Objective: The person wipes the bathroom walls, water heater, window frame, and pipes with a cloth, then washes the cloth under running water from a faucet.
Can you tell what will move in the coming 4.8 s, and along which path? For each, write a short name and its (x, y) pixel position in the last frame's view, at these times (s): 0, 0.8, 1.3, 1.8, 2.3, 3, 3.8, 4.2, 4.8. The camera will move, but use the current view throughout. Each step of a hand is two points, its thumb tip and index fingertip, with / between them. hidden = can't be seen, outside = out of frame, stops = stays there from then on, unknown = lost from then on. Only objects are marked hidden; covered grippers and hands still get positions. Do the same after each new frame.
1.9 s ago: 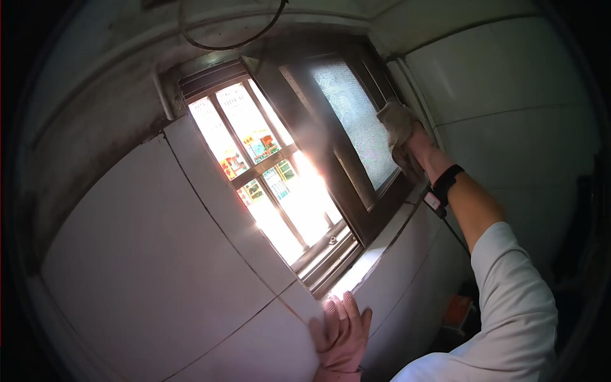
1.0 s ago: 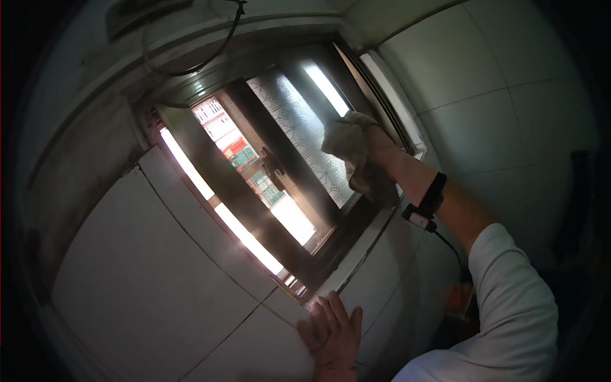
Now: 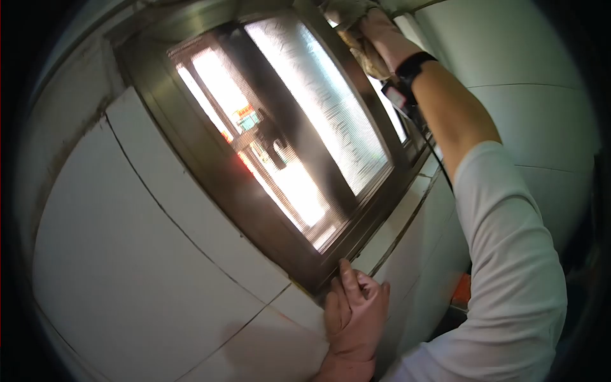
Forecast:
grey cleaning cloth: (353, 27) (352, 22) (396, 96) (413, 156) (416, 135) (417, 125) (413, 139) (431, 136) (426, 133)
frosted glass sliding window sash: (320, 105) (320, 105) (320, 105) (320, 105) (308, 108) (300, 113) (295, 116) (307, 111) (330, 99)
right hand: (363, 8)/(355, 7) (360, 14)/(356, 17) (394, 86)/(395, 89) (414, 153)/(417, 151) (405, 111)/(410, 118) (415, 97)/(411, 102) (404, 130)/(404, 127) (424, 126)/(418, 122) (425, 125)/(414, 116)

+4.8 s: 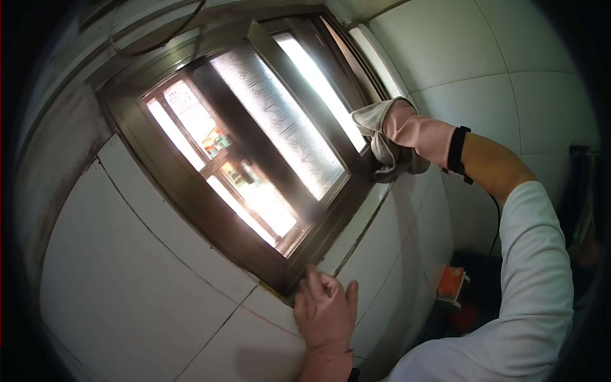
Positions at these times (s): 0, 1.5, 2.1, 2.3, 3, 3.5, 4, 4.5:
grey cleaning cloth: (382, 137) (371, 114) (386, 134) (377, 152) (409, 139) (378, 63) (407, 123) (264, 112)
frosted glass sliding window sash: (282, 122) (324, 98) stops
right hand: (379, 129)/(369, 122) (370, 96)/(365, 102) (374, 117)/(377, 121) (363, 130)/(367, 135) (403, 125)/(404, 120) (361, 65)/(361, 61) (404, 119)/(404, 121) (271, 97)/(264, 90)

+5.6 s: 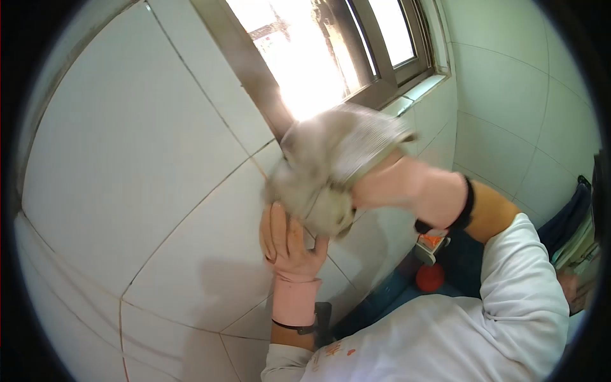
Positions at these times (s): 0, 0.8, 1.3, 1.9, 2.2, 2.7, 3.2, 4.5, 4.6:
grey cleaning cloth: (329, 167) (337, 177) (394, 138) (449, 90) (412, 146) (335, 194) (384, 257) (329, 263) (352, 247)
left hand: (325, 224)/(297, 210) (327, 234)/(294, 210) (319, 215)/(290, 197) (325, 212)/(292, 193) (329, 207)/(290, 187) (302, 253)/(261, 224) (326, 287)/(303, 258) (340, 280)/(304, 255) (359, 281)/(330, 241)
right hand: (333, 170)/(312, 151) (329, 180)/(318, 171) (389, 140)/(376, 123) (442, 78)/(438, 67) (393, 152)/(389, 140) (330, 215)/(318, 210) (395, 242)/(394, 243) (363, 289)/(352, 228) (356, 287)/(358, 235)

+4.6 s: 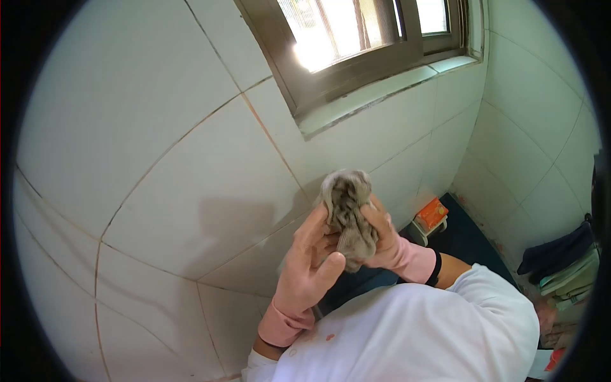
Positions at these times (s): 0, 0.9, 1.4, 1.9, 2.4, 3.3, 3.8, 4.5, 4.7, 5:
grey cleaning cloth: (347, 215) (238, 251) (66, 194) (46, 171) hidden hidden (33, 183) (58, 245) hidden hidden
white power cord: (110, 310) (110, 310) (110, 310) (110, 310) (110, 310) (99, 348) (106, 353) outside hidden hidden
left hand: (348, 253)/(325, 204) (228, 304)/(235, 285) (243, 312)/(246, 294) (241, 321)/(240, 304) (211, 352)/(173, 364) outside outside outside outside outside
right hand: (344, 258)/(356, 203) (254, 260)/(237, 267) (111, 193)/(75, 204) (53, 196)/(33, 202) unknown

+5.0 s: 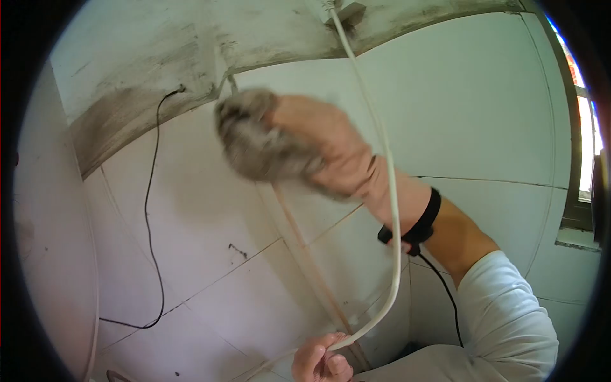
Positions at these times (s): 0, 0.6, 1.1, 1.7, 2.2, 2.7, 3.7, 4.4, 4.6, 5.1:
grey cleaning cloth: (263, 141) (339, 284) (370, 306) (405, 195) (426, 236) (451, 322) (556, 330) (436, 294) (389, 245) (379, 291)
white power cord: (396, 248) (408, 259) (367, 268) (347, 252) (329, 259) (317, 255) (324, 229) (338, 268) (361, 280) (349, 278)
left hand: (341, 358)/(314, 342) (348, 360)/(317, 353) (307, 341)/(271, 327) (302, 303)/(278, 286) (303, 311)/(284, 292) (314, 306)/(296, 289) (354, 308)/(335, 292) (343, 322)/(325, 296) (348, 346)/(321, 317) (345, 327)/(303, 297)
right hand: (285, 145)/(276, 98) (354, 275)/(344, 270) (379, 301)/(368, 297) (407, 212)/(402, 200) (444, 250)/(431, 242) (455, 328)/(448, 324) (556, 336)/(566, 326) (446, 314)/(443, 289) (400, 265)/(397, 233) (385, 297)/(381, 285)

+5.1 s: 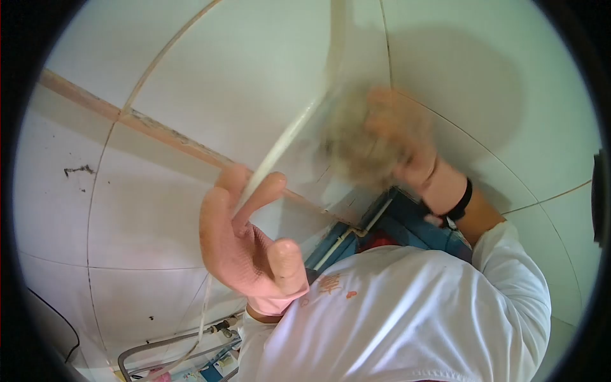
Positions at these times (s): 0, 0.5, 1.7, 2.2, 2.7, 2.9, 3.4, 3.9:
grey cleaning cloth: (361, 138) (355, 201) (385, 215) hidden (113, 221) (86, 246) hidden hidden
white power cord: (315, 105) (250, 126) (302, 193) stops
left hand: (291, 246)/(206, 182) (262, 221)/(202, 169) (288, 265)/(229, 193) (265, 268)/(228, 231) (233, 291)/(200, 267) (238, 311)/(201, 292) (226, 316)/(188, 304) (231, 333)/(201, 326)
right hand: (371, 149)/(366, 129) (371, 200)/(359, 200) (404, 222)/(377, 198) unknown

